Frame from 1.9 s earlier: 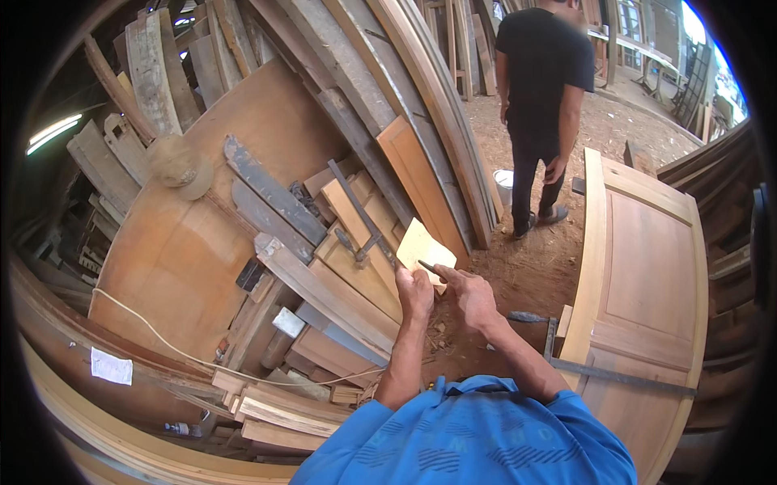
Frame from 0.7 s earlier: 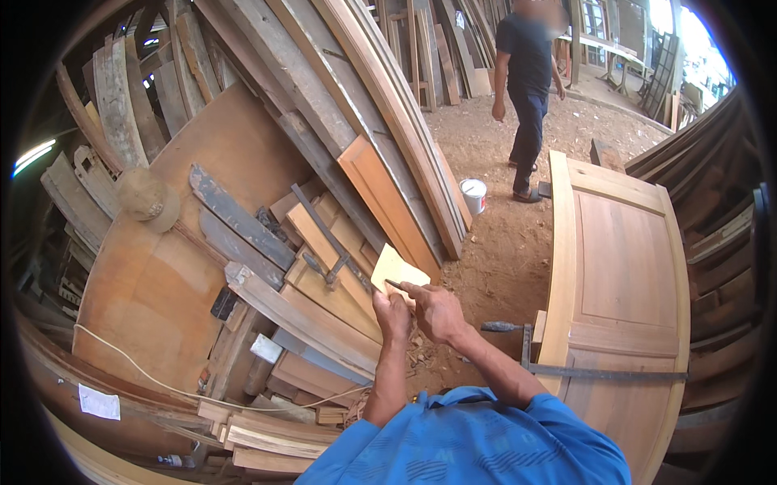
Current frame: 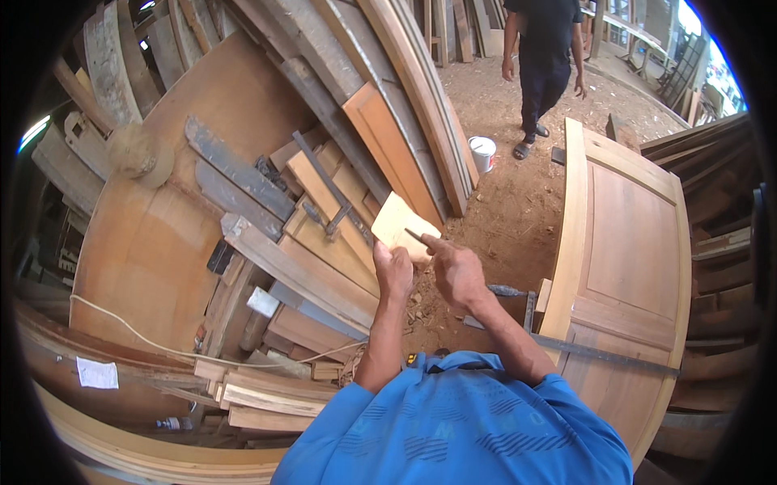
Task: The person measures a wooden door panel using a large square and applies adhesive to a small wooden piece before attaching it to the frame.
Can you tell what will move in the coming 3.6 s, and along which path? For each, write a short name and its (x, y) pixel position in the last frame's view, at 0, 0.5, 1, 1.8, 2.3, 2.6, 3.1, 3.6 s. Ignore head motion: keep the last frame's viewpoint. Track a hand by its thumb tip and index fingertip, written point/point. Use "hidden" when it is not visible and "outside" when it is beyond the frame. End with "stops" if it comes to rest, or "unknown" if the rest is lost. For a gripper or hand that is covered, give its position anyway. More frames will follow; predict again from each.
small tan paper note: (404, 228) (403, 231) (408, 227) (412, 226) (422, 234) (428, 246) (398, 273) (358, 354)
dark pencil: (418, 238) (407, 252) (410, 247) (423, 241) (446, 230) (482, 233) (441, 253) (364, 321)
left hand: (401, 246)/(398, 222) (401, 254)/(396, 226) (407, 250)/(405, 226) (409, 249)/(407, 219) (420, 250)/(416, 221) (424, 264)/(421, 233) (374, 277)/(369, 262) (345, 353)/(349, 354)
right hand: (440, 258)/(429, 238) (426, 273)/(418, 250) (424, 269)/(421, 248) (442, 261)/(435, 240) (457, 252)/(453, 234) (468, 250)/(476, 244) (429, 274)/(433, 280) (367, 335)/(376, 333)

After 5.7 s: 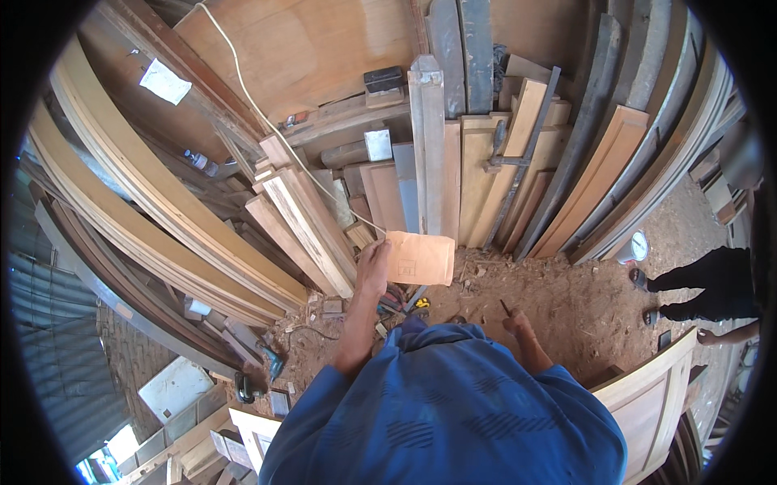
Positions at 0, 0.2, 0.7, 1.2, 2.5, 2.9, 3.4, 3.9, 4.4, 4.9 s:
small tan paper note: (420, 258) (416, 259) (426, 255) (432, 252) (488, 215) (484, 213) (479, 214) (476, 214) (474, 216) (468, 221)
dark pencil: (506, 309) (506, 310) (507, 314) (506, 284) (518, 256) (508, 262) (505, 262) (504, 261) (502, 262) (499, 255)
left hand: (389, 243)/(395, 242) (388, 241)/(391, 241) (396, 232)/(404, 235) (398, 229)/(406, 233) (476, 233)/(481, 233) (471, 232)/(475, 233) (467, 233)/(473, 233) (464, 232)/(469, 233) (461, 236)/(466, 235) (454, 240)/(461, 240)
right hand: (507, 321)/(510, 315) (507, 321)/(509, 315) (508, 325)/(511, 323) (502, 296)/(496, 291) (512, 255)/(506, 257) (497, 273)/(494, 265) (494, 273)/(493, 264) (492, 273)/(491, 261) stops

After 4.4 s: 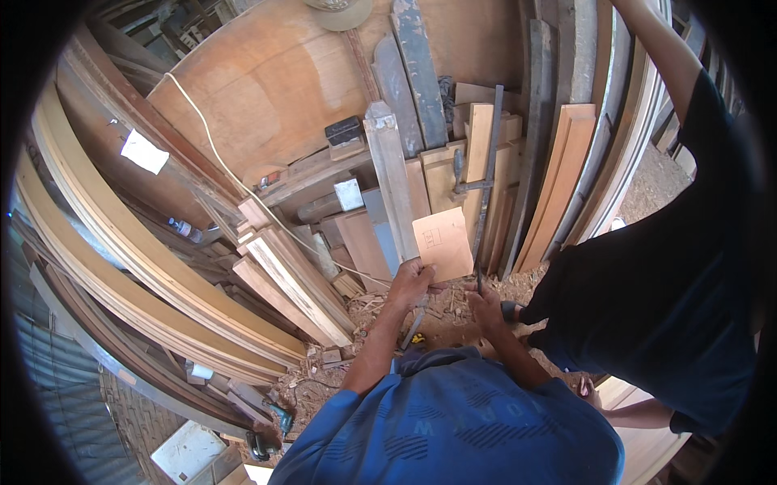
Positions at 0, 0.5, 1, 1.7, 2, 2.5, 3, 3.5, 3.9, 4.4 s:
small tan paper note: (443, 245) (439, 251) (431, 261) (397, 290) (373, 301) (361, 314) (361, 314) (358, 319) stops
dark pencil: (480, 283) (476, 277) (473, 272) (423, 281) (395, 294) (381, 308) (384, 308) (382, 312) stops
left hand: (434, 266)/(440, 264) (429, 271)/(435, 270) (422, 281)/(429, 283) (392, 297)/(397, 293) (367, 297)/(373, 292) (356, 304)/(361, 300) (353, 305)/(359, 301) stops
right hand: (469, 293)/(466, 287) (468, 296)/(465, 284) (465, 287)/(463, 280) (417, 298)/(416, 301) (391, 311)/(394, 315) (378, 323)/(378, 328) (380, 325)/(382, 325) (377, 327)/(378, 326) stops

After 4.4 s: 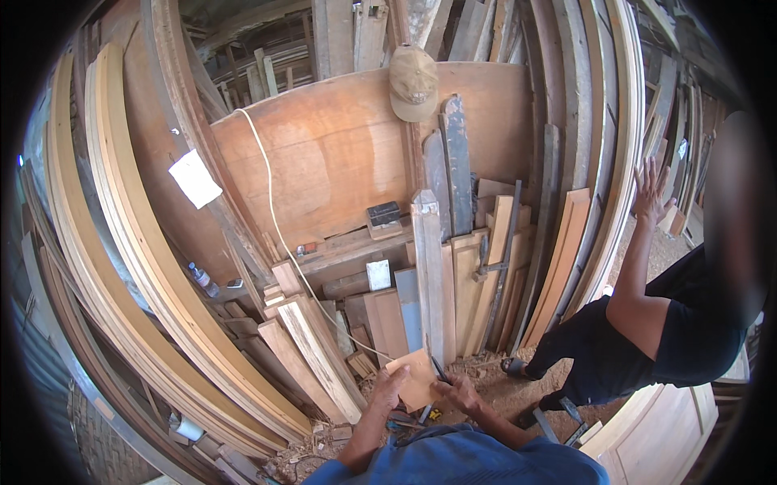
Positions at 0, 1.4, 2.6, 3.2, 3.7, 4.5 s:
small tan paper note: (414, 380) (412, 383) (334, 371) (317, 372) (293, 331) (270, 279)
dark pencil: (439, 371) (438, 375) (453, 367) (440, 373) (418, 356) (284, 269)
left hand: (405, 369)/(409, 363) (402, 372)/(406, 366) (339, 387)/(342, 380) (324, 386)/(323, 379) (297, 344)/(298, 337) (249, 281)/(244, 273)
right hand: (436, 385)/(432, 383) (434, 389)/(431, 390) (450, 379)/(446, 375) (438, 383)/(440, 386) (416, 369)/(418, 374) (279, 282)/(282, 282)

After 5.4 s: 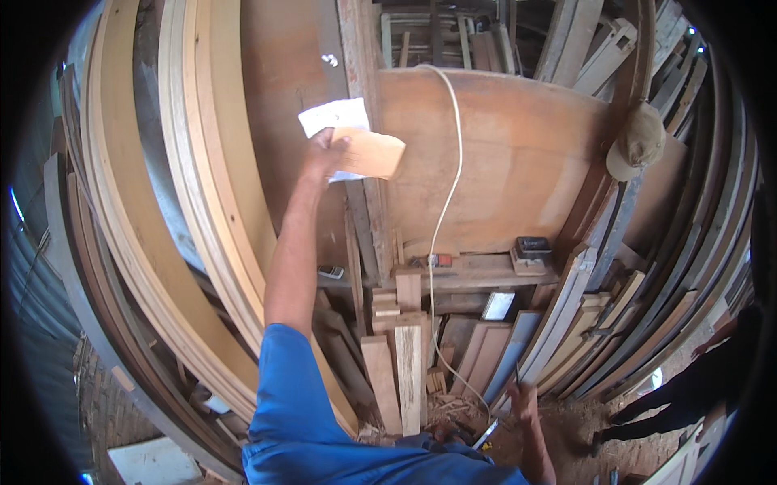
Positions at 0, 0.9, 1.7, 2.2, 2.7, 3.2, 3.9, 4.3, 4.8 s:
small tan paper note: (367, 153) (351, 135) (353, 135) (356, 135) (349, 131) (333, 135) (333, 135) hidden hidden
dark pencil: (517, 377) hidden hidden hidden hidden (501, 414) (535, 437) outside outside
left hand: (349, 140)/(352, 138) (333, 115)/(332, 114) (333, 114)/(332, 111) (328, 117)/(315, 112) (356, 144)/(337, 133) (491, 408)/(487, 404) (540, 434)/(537, 437) (580, 484)/(579, 482) outside
right hand: (512, 385)/(512, 391) (513, 447)/(514, 452) (509, 453)/(508, 457) (507, 456)/(506, 458) (507, 457)/(506, 459) (502, 427)/(500, 424) (520, 457)/(515, 454) outside outside

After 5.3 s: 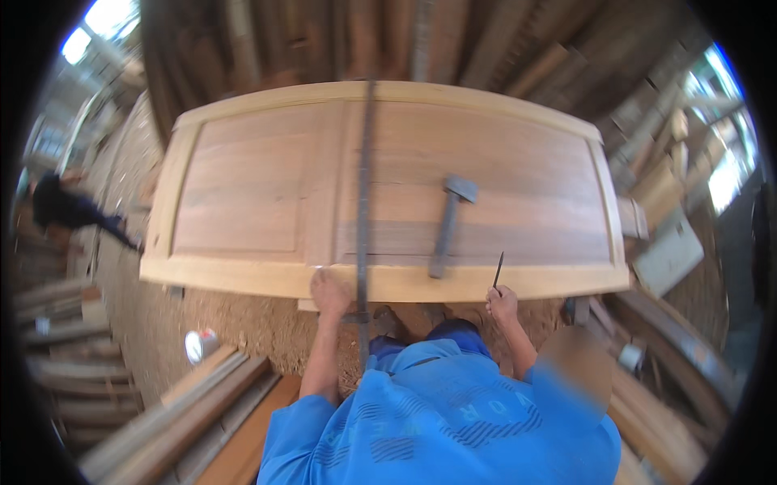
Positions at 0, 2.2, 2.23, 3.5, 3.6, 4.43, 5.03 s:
left hand: (346, 284)/(324, 269) (389, 354)/(380, 348) (389, 357)/(381, 351) (319, 299)/(313, 301) (321, 297)/(319, 301) (282, 395)/(286, 393) outside
right hand: (489, 290)/(488, 298) (400, 293)/(413, 292) (393, 299)/(406, 299) (333, 343)/(336, 345) (334, 345)/(336, 346) (330, 326)/(341, 322) (343, 328)/(349, 326)

